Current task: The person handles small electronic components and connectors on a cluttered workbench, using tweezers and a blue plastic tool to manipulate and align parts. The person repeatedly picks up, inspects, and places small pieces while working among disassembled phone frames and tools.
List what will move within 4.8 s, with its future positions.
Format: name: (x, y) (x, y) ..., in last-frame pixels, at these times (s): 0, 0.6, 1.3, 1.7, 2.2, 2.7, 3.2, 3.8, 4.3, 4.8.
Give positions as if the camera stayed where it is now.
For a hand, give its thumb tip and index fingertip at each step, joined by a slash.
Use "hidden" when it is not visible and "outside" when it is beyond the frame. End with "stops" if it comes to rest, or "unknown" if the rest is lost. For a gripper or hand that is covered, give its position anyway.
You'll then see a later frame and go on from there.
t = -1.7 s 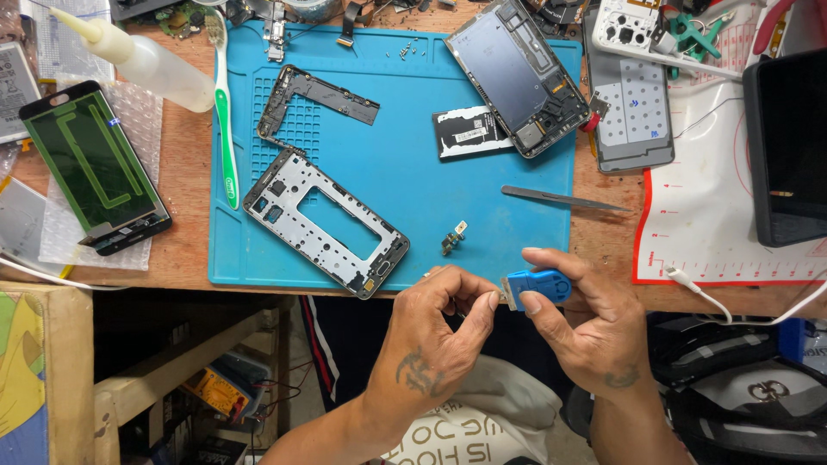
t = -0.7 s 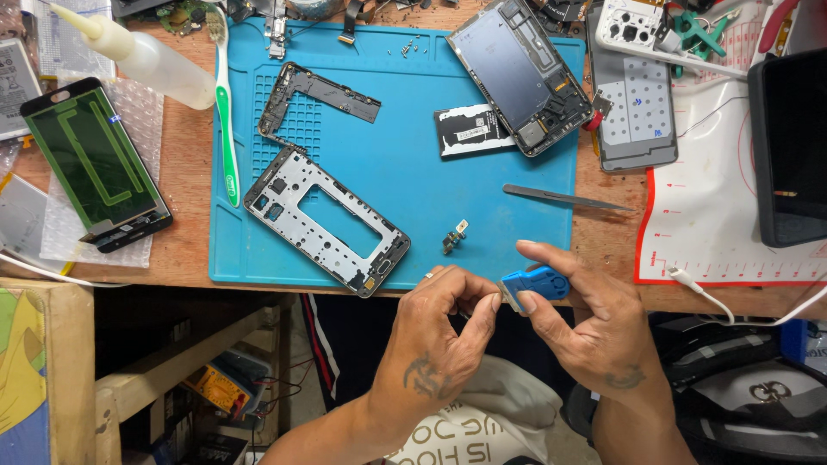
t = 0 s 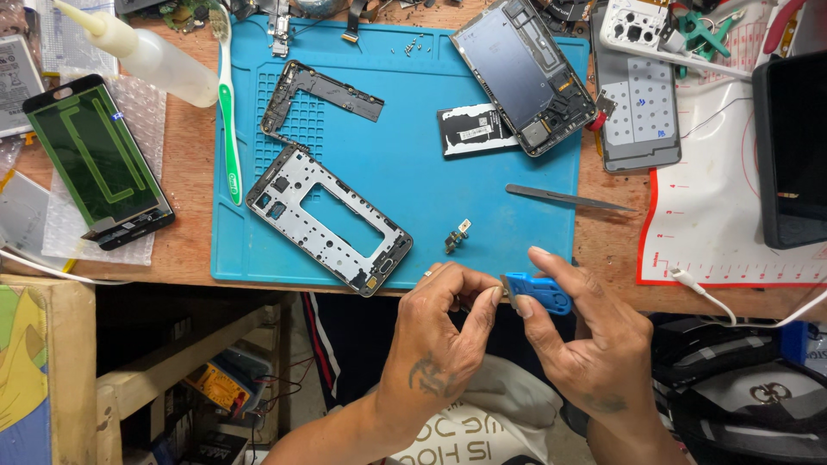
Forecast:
blue plastic razor scraper: (538, 292) (541, 286) (596, 249) stops
small bent flex cable with connector: (503, 292) (503, 292) (539, 318) (547, 328) (533, 300) (533, 293) (531, 298) (529, 280) (527, 283) (533, 286)
left hand: (498, 293)/(494, 292) (498, 290)/(494, 291) (530, 315)/(528, 314) (547, 325)/(546, 321) (528, 318)/(525, 309) (535, 317)/(531, 309) (523, 310)/(513, 307) (529, 308)/(522, 301) stops
right hand: (522, 299)/(543, 253) (531, 295)/(542, 248) (558, 329)/(573, 297) (546, 336)/(556, 320) (536, 309)/(554, 298) (536, 306)/(544, 300) (531, 309)/(553, 299) (543, 306)/(548, 296) (549, 305)/(548, 297) (551, 301)/(543, 298)

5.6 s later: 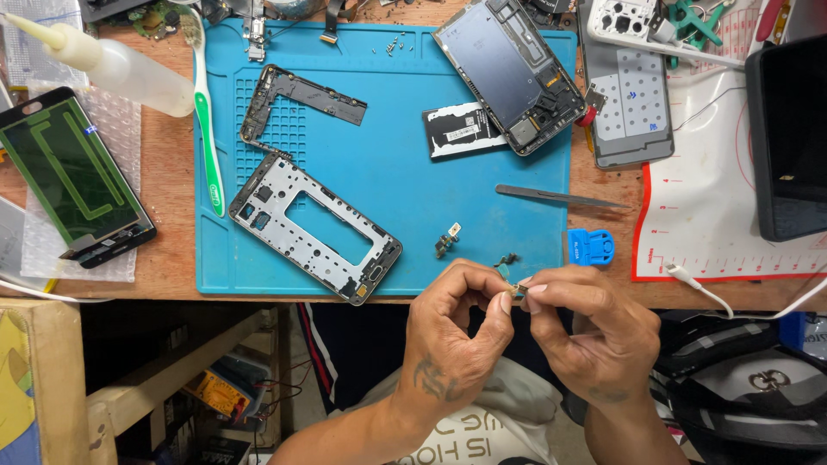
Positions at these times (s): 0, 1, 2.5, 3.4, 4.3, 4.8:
small bent flex cable with connector: (513, 275) (504, 275) (587, 288) (530, 264) (497, 247) (489, 231)
left hand: (509, 298)/(507, 298) (510, 301)/(503, 293) (548, 284)/(540, 282) (448, 256)/(425, 231) (460, 256)/(446, 249) (456, 254)/(443, 247)
right hand: (528, 296)/(537, 288) (524, 293)/(531, 283) (608, 285)/(606, 280) (548, 278)/(540, 273) (509, 243)/(505, 241) (495, 271)/(495, 263)

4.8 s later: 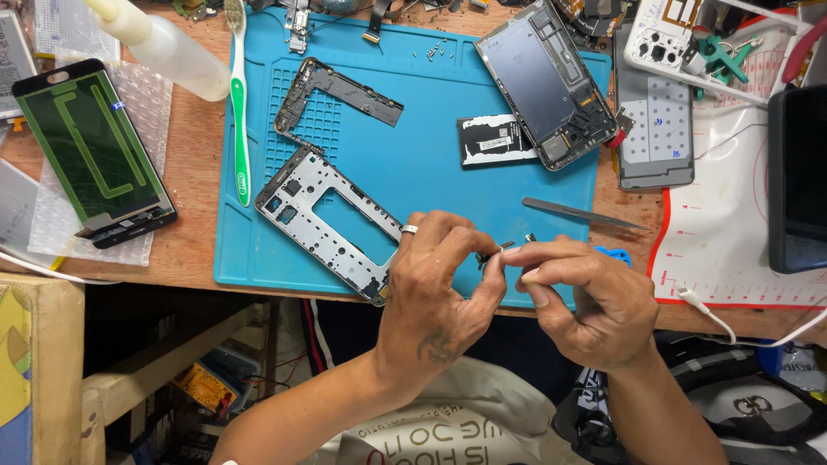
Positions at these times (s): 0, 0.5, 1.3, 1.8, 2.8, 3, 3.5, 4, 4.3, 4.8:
small bent flex cable with connector: (530, 240) (532, 241) (534, 241) (518, 228) (530, 239) (534, 241) (536, 241) (533, 239) (532, 239) hidden
small flex connector with metal tab: (494, 256) (494, 260) (502, 265) (513, 264) (509, 269) (507, 265) (511, 266) (508, 260) stops
left hand: (498, 261)/(487, 254) (497, 268)/(490, 258) (510, 276)/(494, 271) (512, 275)/(500, 265) (512, 280)/(494, 277) (511, 278)/(491, 277) (511, 277)/(497, 269) (508, 276)/(496, 270) (507, 273)/(491, 267) (503, 268)/(485, 263)
right hand: (533, 280)/(535, 273) (545, 286)/(544, 280) (557, 274)/(554, 269) (543, 278)/(541, 273) (539, 277)/(542, 271) (535, 290)/(542, 284) (540, 289)/(543, 283) (532, 279)/(542, 273) (531, 276)/(542, 271) (517, 263)/(526, 257)

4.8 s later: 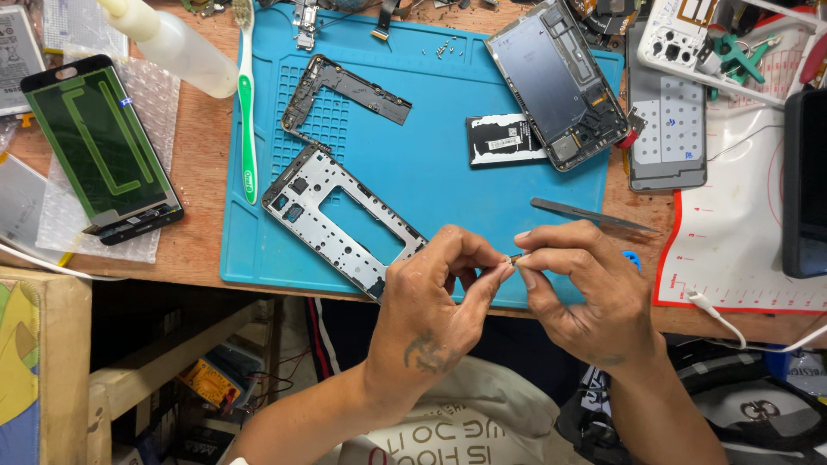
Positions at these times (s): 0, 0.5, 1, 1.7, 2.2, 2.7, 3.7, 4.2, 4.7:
small flex connector with metal tab: (513, 260) (507, 258) (503, 257) (501, 252) (502, 253) (500, 256) (499, 286) stops
left hand: (507, 270)/(489, 265) (505, 268)/(488, 265) (501, 266)/(486, 264) (498, 263)/(485, 259) (499, 262)/(486, 258) (496, 261)/(484, 261) (492, 286)/(481, 279) stops
right hand: (521, 265)/(530, 260) (513, 265)/(525, 255) (514, 261)/(521, 251) (512, 253)/(519, 246) (511, 254)/(512, 248) (515, 255)/(512, 247) (505, 300)/(509, 277) (509, 300)/(514, 281) (513, 293)/(518, 275)

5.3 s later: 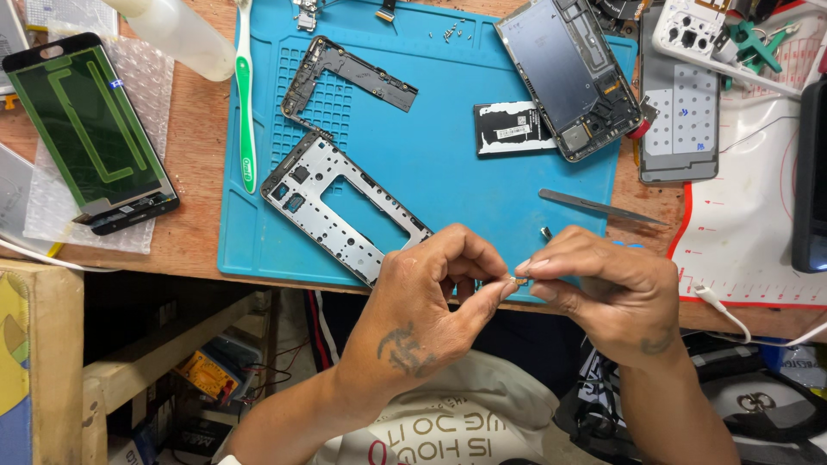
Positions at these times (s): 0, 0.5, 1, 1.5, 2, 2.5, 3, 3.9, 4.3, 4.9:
small bent flex cable with connector: (545, 234) (548, 235) (546, 239) (550, 251) (561, 260) stops
small flex connector with metal tab: (518, 280) (514, 276) (514, 264) (496, 246) (487, 255) (463, 289) (443, 314) (454, 316) (489, 315) (503, 297)
left hand: (511, 284)/(497, 275) (508, 278)/(490, 269) (508, 271)/(492, 266) (490, 251)/(477, 249) (478, 259)/(466, 256) (454, 294)/(439, 292) (433, 319)/(420, 318) (445, 320)/(435, 318) (480, 320)/(476, 316) (494, 304)/(492, 296)
right hand: (536, 289)/(537, 269) (544, 272)/(560, 258) (536, 263)/(565, 262) (561, 250)/(582, 241) (557, 396)/(548, 370) (503, 369)/(501, 359) (475, 371)/(478, 363) (478, 349)/(480, 329) (483, 313)/(487, 284) (481, 339)/(494, 304)

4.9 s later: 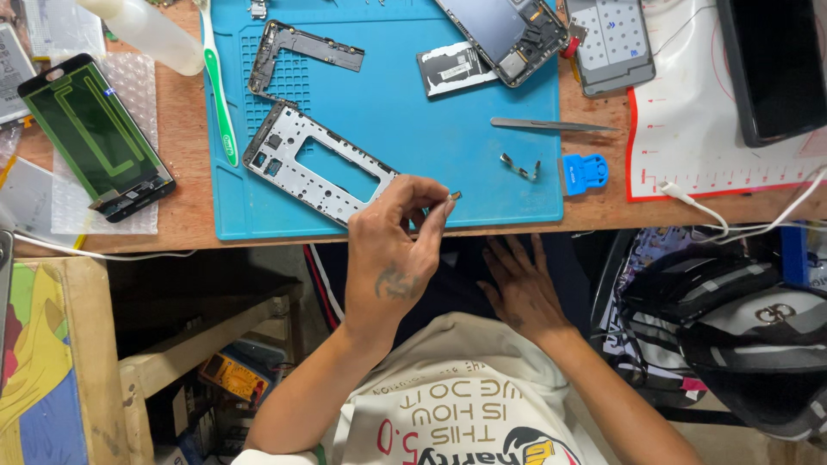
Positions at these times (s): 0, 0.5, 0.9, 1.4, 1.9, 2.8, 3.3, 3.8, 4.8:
small flex connector with metal tab: (455, 195) (458, 189) (462, 183) (481, 177) (483, 162) (471, 173) (475, 174) (467, 167) (462, 162)
left hand: (448, 202)/(446, 196) (454, 197)/(449, 188) (456, 191)/(451, 183) (474, 185)/(469, 170) (476, 175)/(466, 157) (467, 179)/(457, 160) (469, 180)/(461, 164) (464, 173)/(458, 160) (460, 170)/(454, 160)
right hand: (483, 286)/(490, 251) (499, 291)/(510, 253) (514, 281)/(520, 245) (580, 258)/(583, 222) (479, 257)/(471, 229) (466, 331)/(457, 289) (460, 323)/(454, 289) (464, 317)/(455, 289) (462, 324)/(458, 291)

